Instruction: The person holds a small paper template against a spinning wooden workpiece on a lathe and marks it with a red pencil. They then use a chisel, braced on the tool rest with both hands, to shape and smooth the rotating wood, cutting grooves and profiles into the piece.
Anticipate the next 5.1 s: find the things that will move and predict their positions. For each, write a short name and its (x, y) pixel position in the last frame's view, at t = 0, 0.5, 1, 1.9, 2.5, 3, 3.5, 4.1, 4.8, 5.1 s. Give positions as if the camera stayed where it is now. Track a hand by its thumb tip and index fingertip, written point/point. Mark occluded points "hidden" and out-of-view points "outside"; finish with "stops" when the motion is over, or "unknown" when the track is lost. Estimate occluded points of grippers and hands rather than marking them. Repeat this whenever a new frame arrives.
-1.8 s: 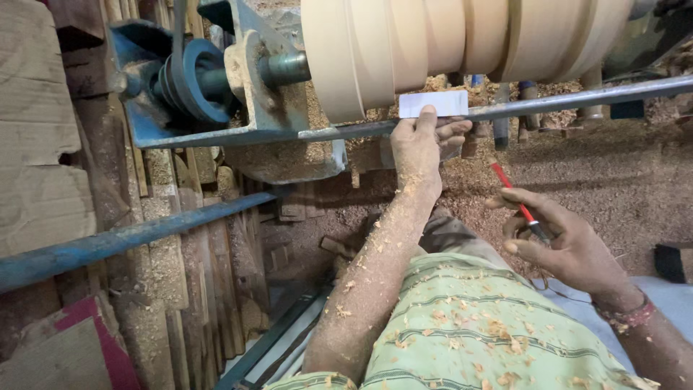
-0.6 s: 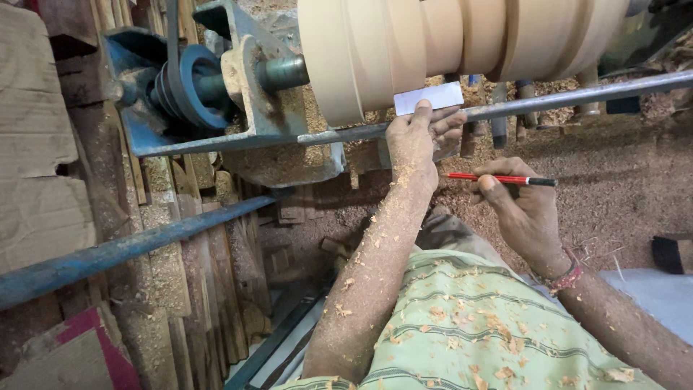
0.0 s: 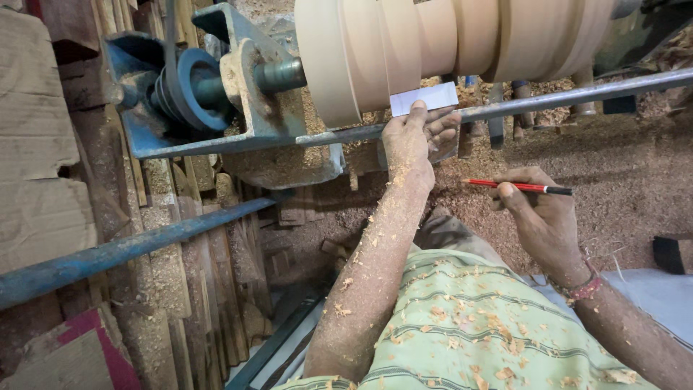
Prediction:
small white paper template: (423, 99) (456, 106) (451, 86) (455, 85) (458, 79) (466, 76) stops
red pencil with black end: (519, 186) (520, 203) (522, 210) (520, 206) (522, 212) (494, 100) (497, 83) (496, 83) (493, 83) (502, 89)
left hand: (417, 101)/(434, 111) (445, 110)/(463, 112) (441, 90)/(455, 100) (446, 90)/(456, 100) (449, 86)/(461, 93) (459, 84)/(473, 88) (467, 80)/(482, 81) (467, 80)/(484, 85) (466, 84)/(482, 87) (461, 85)/(477, 85)
right hand: (505, 188)/(500, 181) (507, 205)/(500, 199) (510, 212)/(502, 205) (507, 208)/(499, 201) (508, 214)/(502, 208) (481, 92)/(479, 89) (487, 79)/(483, 80) (483, 78)/(480, 79) (481, 78)/(479, 80) (491, 82)/(488, 79)

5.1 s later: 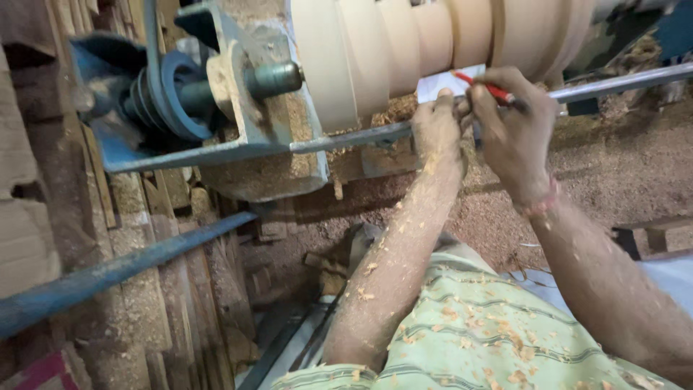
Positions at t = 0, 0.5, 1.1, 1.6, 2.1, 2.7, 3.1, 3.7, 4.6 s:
small white paper template: (449, 83) (491, 212) hidden hidden hidden hidden hidden hidden hidden
red pencil with black end: (491, 91) (515, 244) hidden hidden hidden hidden hidden hidden hidden
flat steel chisel: (478, 125) (478, 125) (478, 125) (478, 125) (478, 125) (470, 112) (483, 150) (467, 202) (468, 150)
left hand: (444, 90)/(459, 90) (487, 214)/(489, 220) (341, 251)/(336, 251) (352, 254)/(348, 258) (409, 196)/(408, 192) (384, 246)/(381, 241) (375, 217)/(374, 214) (461, 166)/(466, 176) (438, 109)/(459, 124)
right hand: (480, 84)/(477, 82) (491, 239)/(487, 236) (556, 90)/(567, 78) (567, 77)/(564, 66) (581, 138)/(575, 126) (455, 138)/(450, 120) (478, 176)/(469, 184) (463, 262)/(454, 246) (460, 197)/(467, 147)

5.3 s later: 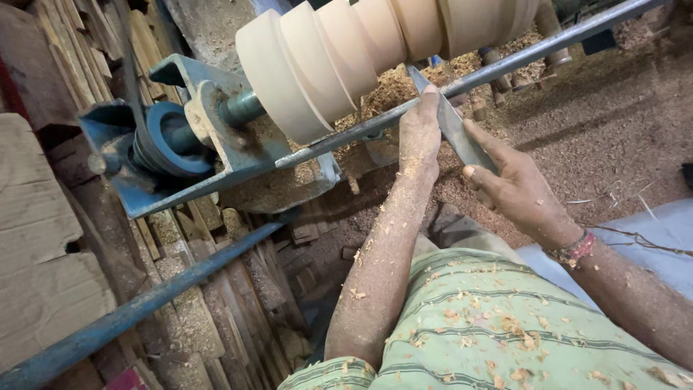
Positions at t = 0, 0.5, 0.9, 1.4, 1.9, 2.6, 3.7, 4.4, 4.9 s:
left hand: (430, 88)/(455, 97) (431, 88)/(455, 101) (442, 97)/(463, 104) (439, 90)/(463, 96) stops
right hand: (464, 175)/(464, 124) (461, 173)/(462, 120) (467, 171)/(469, 119) (475, 167)/(473, 115) (478, 169)/(473, 117) (477, 170)/(473, 118) (476, 166)/(473, 114) (477, 164)/(473, 113) (465, 168)/(465, 119)

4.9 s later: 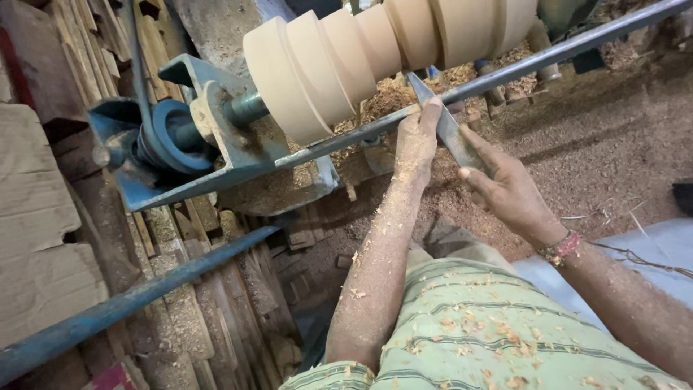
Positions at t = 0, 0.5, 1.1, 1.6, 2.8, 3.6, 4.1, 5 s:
flat steel chisel: (448, 128) (449, 132) (446, 134) (438, 131) (459, 134) (449, 121) (451, 122) (461, 116)
left hand: (434, 102)/(454, 106) (434, 101)/(450, 105) (437, 112)/(456, 124) (430, 105)/(449, 122) (451, 114)/(457, 121) (420, 96)/(451, 105) (424, 96)/(451, 104) (467, 136)/(424, 87)
right hand: (459, 176)/(460, 129) (461, 177)/(461, 131) (456, 181)/(459, 132) (442, 183)/(449, 134) (475, 181)/(475, 135) (475, 158)/(467, 112) (476, 160)/(467, 115) (484, 158)/(480, 114)

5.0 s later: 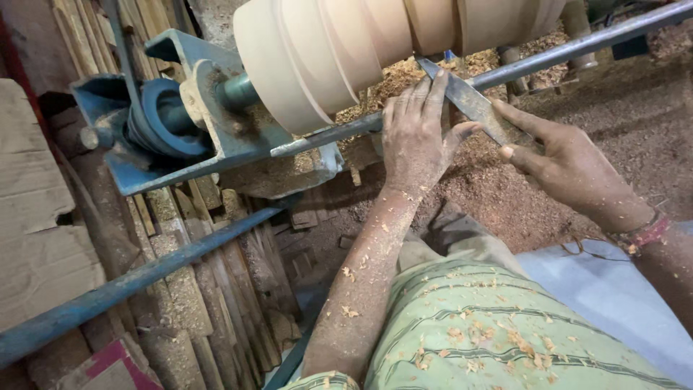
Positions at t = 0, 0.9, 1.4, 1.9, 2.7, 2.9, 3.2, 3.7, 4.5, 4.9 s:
left hand: (482, 129)/(438, 71) (488, 128)/(441, 73) (486, 128)/(440, 74) (488, 130)/(441, 75) (487, 126)/(440, 73) (488, 128)/(441, 73) (487, 127)/(441, 73) (488, 125)/(443, 71) (469, 102)/(486, 109) (458, 85)/(485, 99)
right hand: (498, 155)/(499, 104) (507, 157)/(502, 106) (507, 157)/(501, 108) (511, 159)/(502, 108) (508, 158)/(500, 108) (507, 157)/(501, 108) (508, 157)/(501, 106) (508, 151)/(501, 101) (500, 147)/(495, 97) (497, 152)/(494, 103)

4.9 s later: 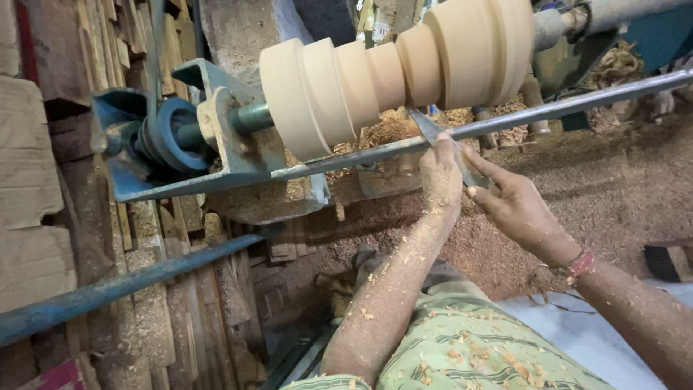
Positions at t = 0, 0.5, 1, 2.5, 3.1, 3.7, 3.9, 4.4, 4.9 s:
flat steel chisel: (449, 154) (448, 153) (432, 174) (437, 179) stops
left hand: (439, 137)/(461, 151) (442, 137)/(461, 148) (434, 167)/(445, 176) (442, 159)/(451, 163) (443, 152)/(457, 160) (437, 157)/(450, 167) stops
right hand: (471, 196)/(469, 155) (466, 196)/(465, 152) (427, 232)/(444, 184) (435, 230)/(451, 185) (453, 226)/(464, 178) (438, 229)/(454, 181) (435, 226)/(449, 179) (440, 229)/(455, 186) (442, 220)/(456, 178)

